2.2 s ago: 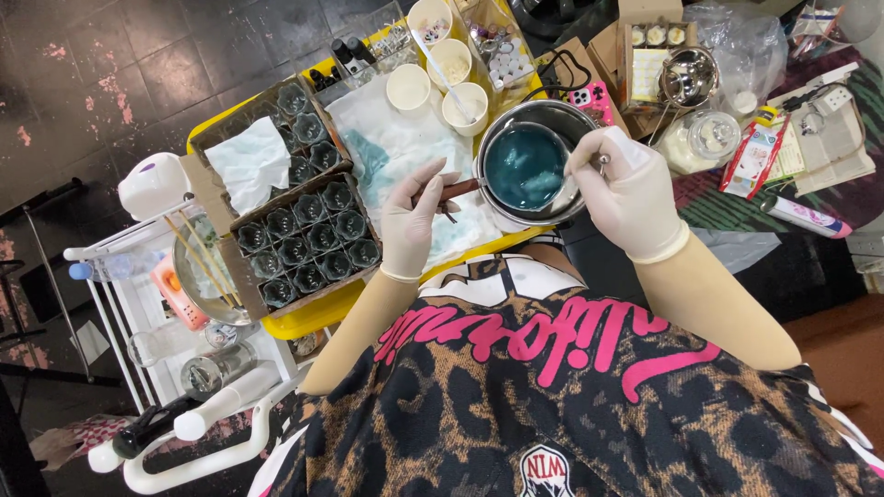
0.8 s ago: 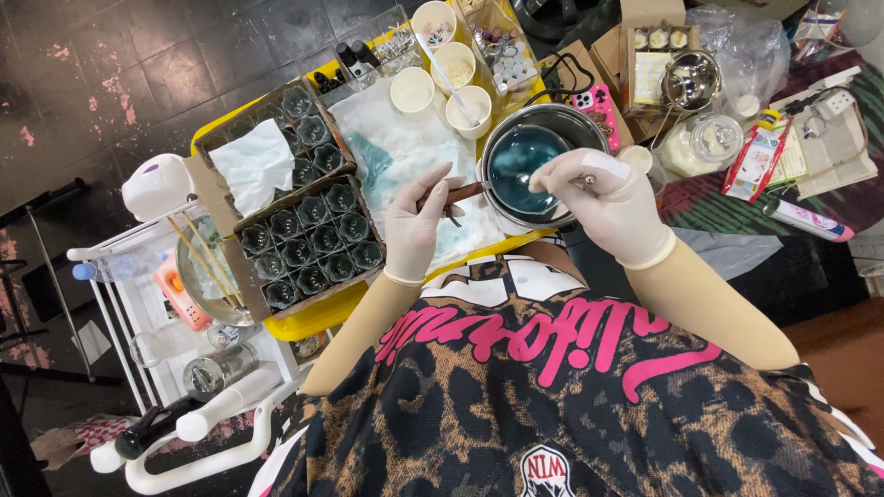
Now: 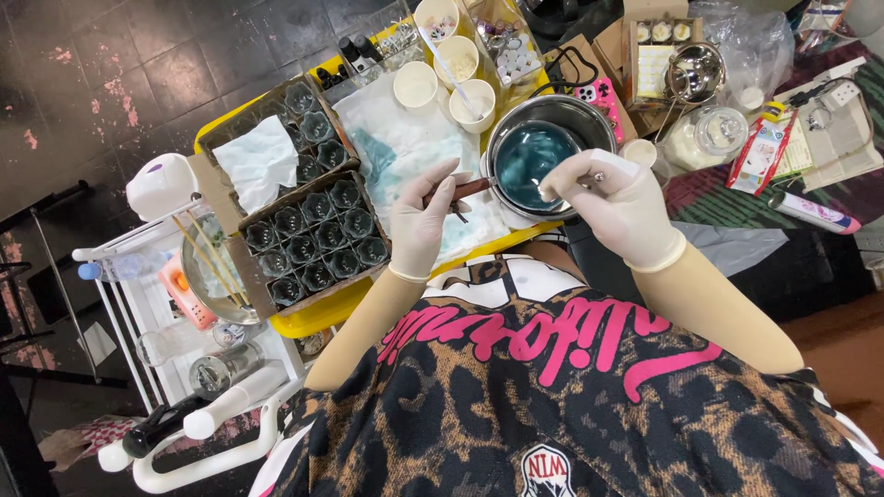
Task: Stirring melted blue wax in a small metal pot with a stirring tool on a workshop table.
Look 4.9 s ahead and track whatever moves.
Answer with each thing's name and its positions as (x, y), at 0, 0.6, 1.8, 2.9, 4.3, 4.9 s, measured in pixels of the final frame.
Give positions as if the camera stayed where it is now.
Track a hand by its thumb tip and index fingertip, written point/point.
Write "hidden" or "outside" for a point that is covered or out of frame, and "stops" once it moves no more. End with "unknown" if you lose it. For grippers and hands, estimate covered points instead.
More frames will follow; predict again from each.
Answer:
metal stirring spoon: (577, 181) (599, 181) (587, 183) (592, 179) (598, 178) (578, 176)
right hand: (561, 184)/(558, 187) (600, 175)/(593, 175) (572, 186)/(569, 192) (574, 177)/(572, 183) (597, 171)/(590, 174) (568, 176)/(564, 177)

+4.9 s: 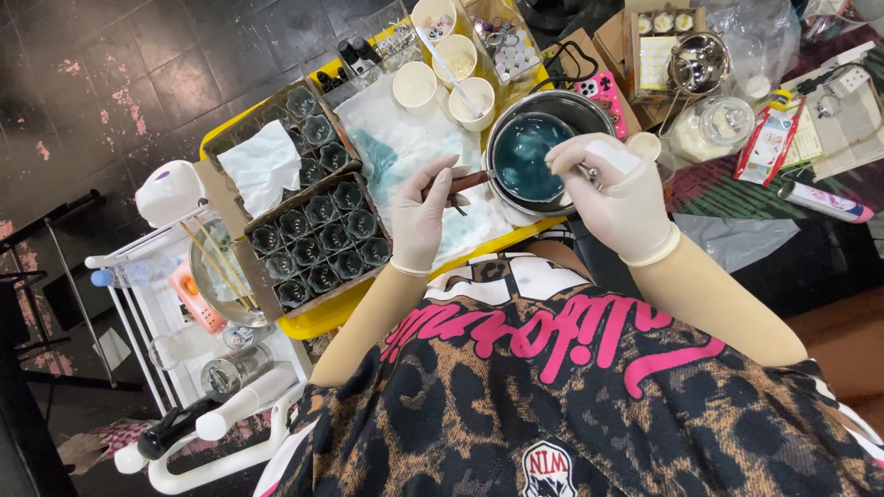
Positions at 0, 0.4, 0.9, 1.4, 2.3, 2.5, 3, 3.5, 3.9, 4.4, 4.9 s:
right hand: (565, 169)/(560, 171) (574, 186)/(567, 186) (562, 162)/(549, 143) (560, 171)/(548, 160) (558, 178)/(549, 162) (553, 167)/(551, 154) (571, 159)/(565, 153) (563, 166)/(558, 160) (572, 166)/(561, 162) (568, 164)/(553, 149) (576, 171)/(560, 159)

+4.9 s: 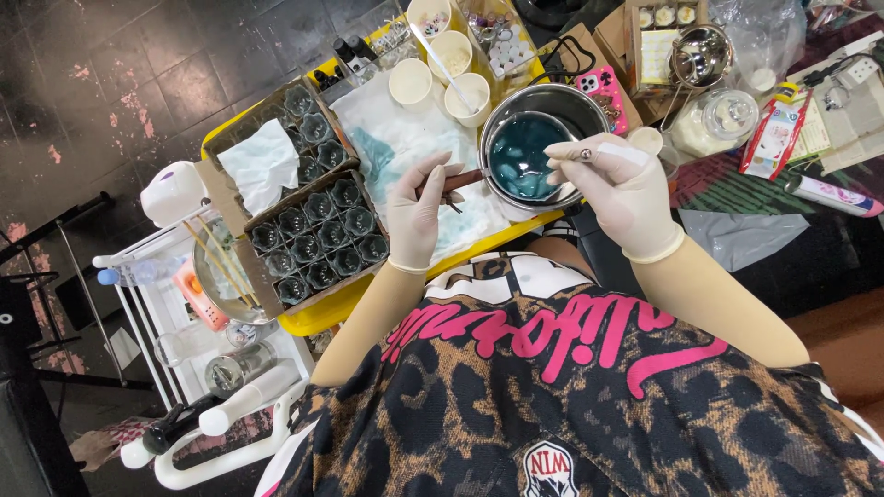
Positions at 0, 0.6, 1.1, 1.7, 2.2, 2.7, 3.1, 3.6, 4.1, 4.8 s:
metal stirring spoon: (566, 163) (562, 155) (564, 163) (575, 156) (554, 158) (558, 158) (552, 150) (563, 161) (558, 152) (543, 179)
right hand: (568, 165)/(553, 153) (557, 152)/(548, 144) (557, 165)/(554, 157) (565, 158)/(566, 154) (544, 157)/(539, 155) (543, 165)/(540, 160) (540, 149)/(538, 145) (549, 164)/(546, 160) (543, 151)/(543, 144) (532, 187)/(519, 174)

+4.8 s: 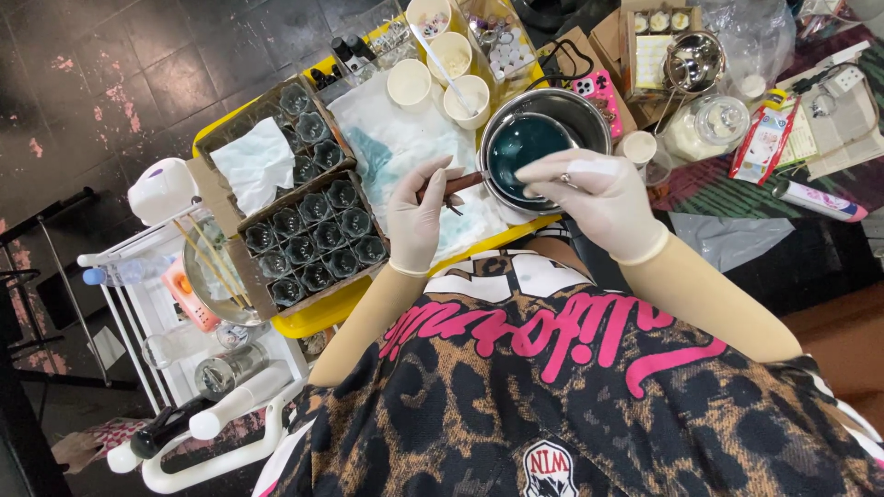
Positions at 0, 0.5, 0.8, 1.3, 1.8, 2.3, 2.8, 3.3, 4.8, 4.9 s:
metal stirring spoon: (550, 182) (563, 159) (549, 175) (568, 144) (553, 149) (566, 161) (556, 151) (549, 176) (549, 165) (549, 165)
right hand: (538, 190)/(525, 177) (560, 151)/(551, 136) (539, 185)/(525, 172) (570, 138)/(558, 118) (546, 156)/(530, 140) (561, 166)/(553, 154) (552, 155)/(541, 142) (542, 188)/(530, 178) (552, 168)/(545, 153) (550, 170)/(551, 159)

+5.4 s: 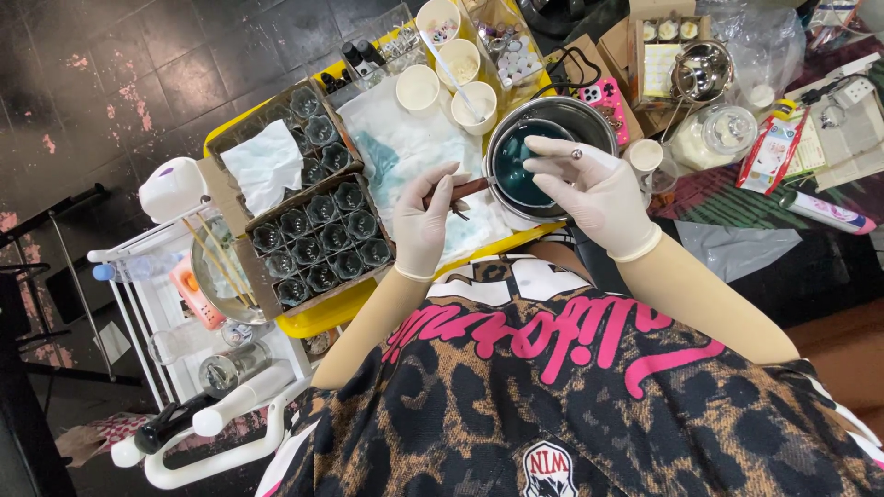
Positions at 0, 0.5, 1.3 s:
right hand: (541, 181)/(534, 143) (552, 172)/(555, 163) (560, 164)/(549, 147)

